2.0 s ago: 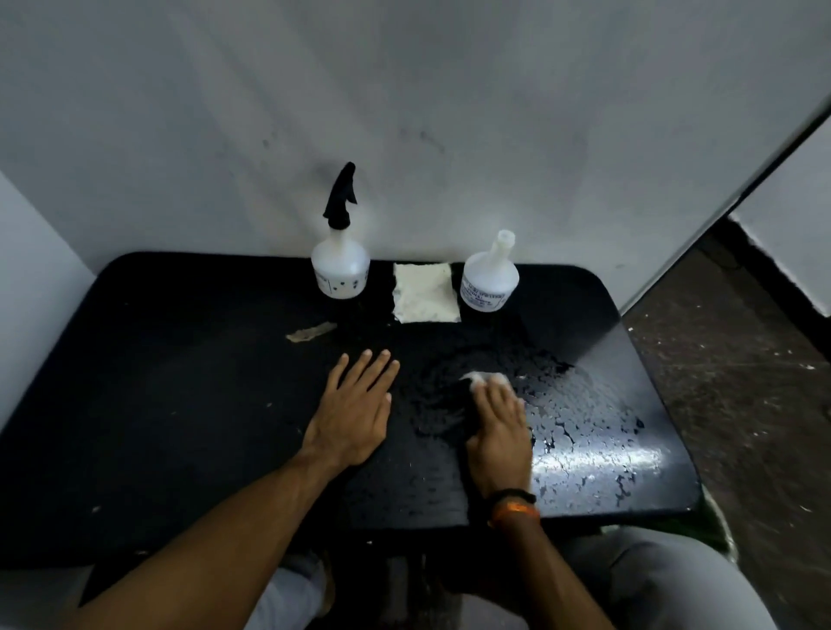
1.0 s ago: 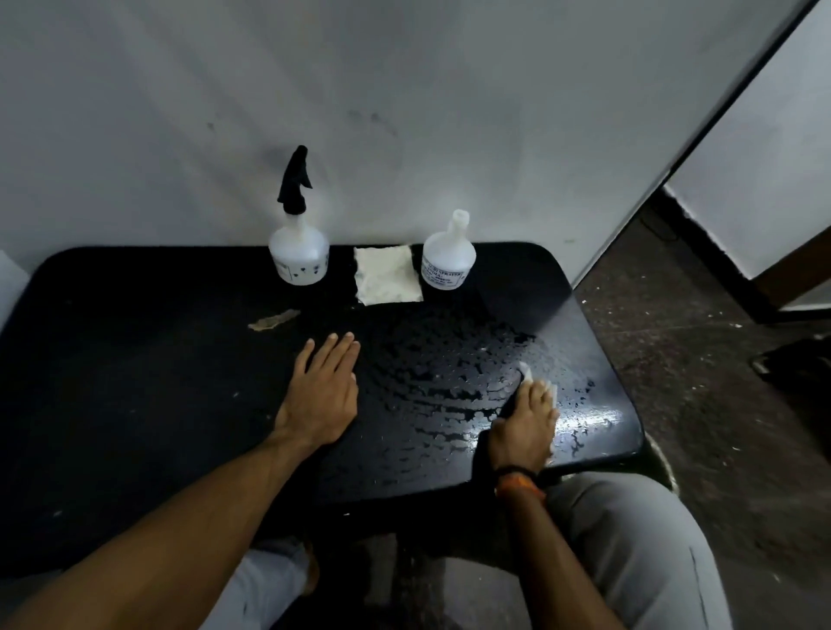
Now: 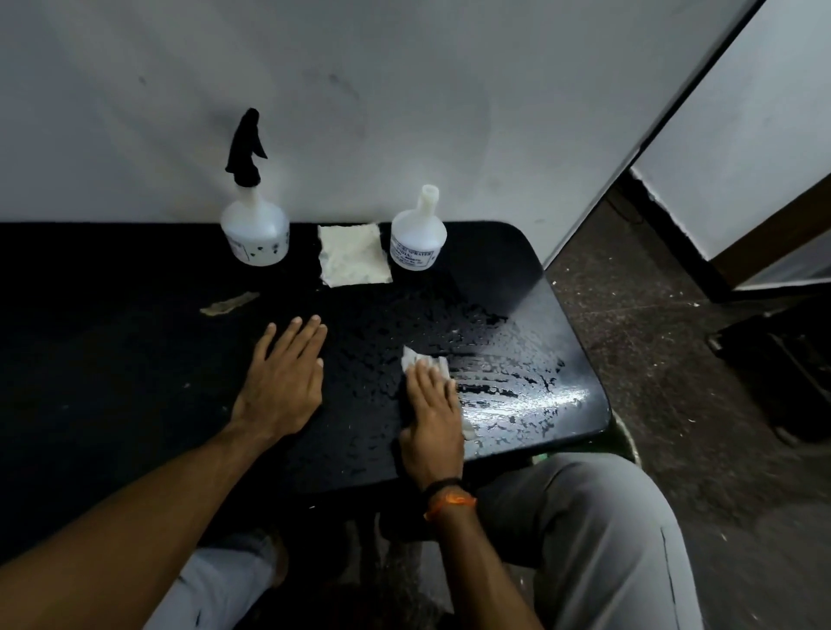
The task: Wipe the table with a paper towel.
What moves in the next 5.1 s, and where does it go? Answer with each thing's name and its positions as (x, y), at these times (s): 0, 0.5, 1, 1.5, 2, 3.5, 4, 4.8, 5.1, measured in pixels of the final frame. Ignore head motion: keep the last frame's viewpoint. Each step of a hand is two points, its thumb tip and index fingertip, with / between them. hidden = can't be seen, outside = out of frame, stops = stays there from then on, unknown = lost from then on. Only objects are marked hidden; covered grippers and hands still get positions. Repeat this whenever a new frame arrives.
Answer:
crumpled wet white paper towel: (423, 361) (459, 292) (471, 380) (344, 379) (416, 305) (477, 376) (321, 380) (340, 446) (395, 388)
left hand: (315, 361)/(314, 333) (316, 360)/(316, 332) (315, 360)/(316, 334) (313, 363)/(317, 328) (250, 339)/(245, 302) (293, 343)/(289, 305) (295, 343)/(288, 311) (315, 354)/(306, 321) (338, 348)/(343, 332)
right hand: (415, 429)/(412, 364) (434, 328)/(445, 289) (449, 437)/(468, 383) (318, 454)/(318, 383) (372, 336)/(396, 304) (455, 426)/(469, 380) (295, 460)/(269, 397) (338, 463)/(335, 472) (385, 390)/(391, 369)

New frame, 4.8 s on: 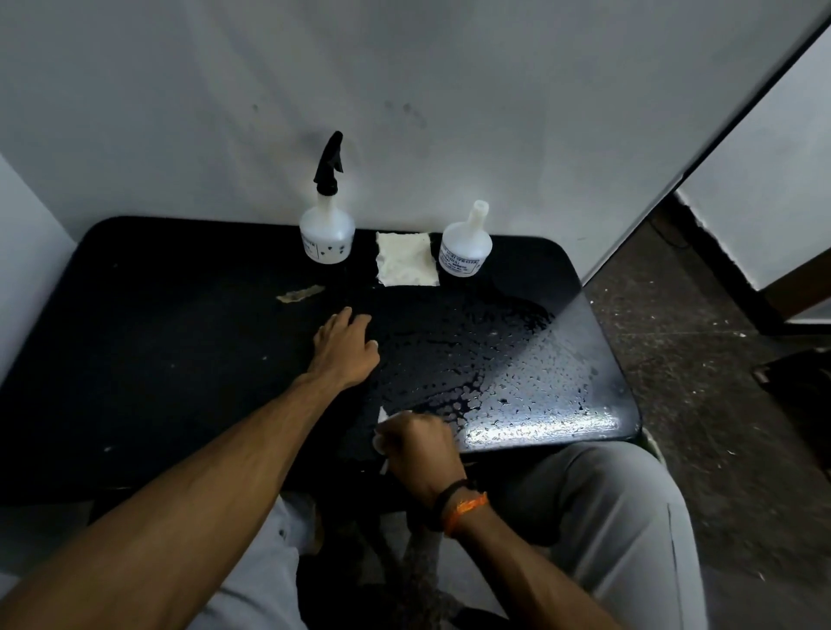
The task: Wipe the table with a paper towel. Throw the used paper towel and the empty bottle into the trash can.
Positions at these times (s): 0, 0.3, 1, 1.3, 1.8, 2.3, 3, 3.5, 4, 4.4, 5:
crumpled wet white paper towel: (383, 429) (437, 380) (457, 343) (463, 325) (489, 334) (672, 380) (691, 446) (633, 482) stops
left hand: (371, 341)/(364, 313) (392, 337)/(396, 324) (445, 358)/(432, 352) (430, 356)/(423, 351) (447, 361)/(445, 351) (593, 384)/(588, 368) (655, 434)/(661, 417) (659, 412)/(655, 391) (565, 364)/(562, 337) (484, 329)/(476, 302) (438, 293)/(426, 264)
right hand: (387, 435)/(384, 443) (431, 376)/(437, 359) (450, 327)/(460, 327) (473, 332)/(462, 315) (483, 327)/(486, 321) (662, 381)/(651, 389) (682, 441)/(681, 439) (664, 460)/(660, 446) (638, 371)/(627, 362) (546, 333)/(530, 320) (468, 263)/(491, 252)

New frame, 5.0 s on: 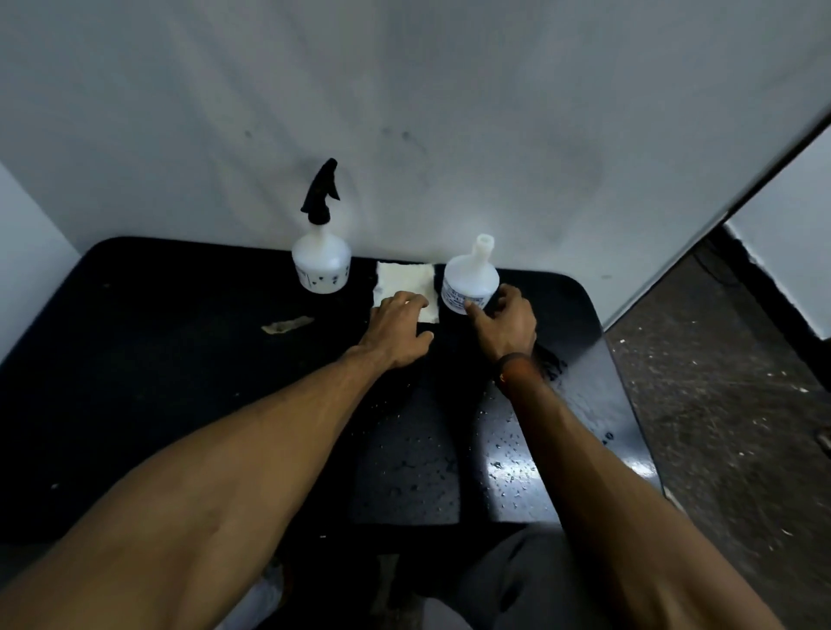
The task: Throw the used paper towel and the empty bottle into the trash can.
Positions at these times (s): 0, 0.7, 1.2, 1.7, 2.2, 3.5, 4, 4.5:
empty white plastic bottle without cap: (470, 281) (463, 295) (563, 361) (716, 468) (680, 546) hidden hidden hidden
left hand: (432, 334)/(422, 302) (423, 335)/(417, 302) (526, 388)/(524, 346) (642, 468)/(644, 427) (691, 516)/(690, 480) (508, 390)/(514, 354) (372, 347)/(369, 313) (355, 275)/(293, 244)
right hand: (466, 303)/(495, 292) (463, 274)/(486, 270) (587, 342)/(608, 340) (763, 462)/(785, 472) (713, 533)/(730, 538) (571, 372)/(583, 361) (428, 325)/(436, 308) (383, 303)/(394, 285)

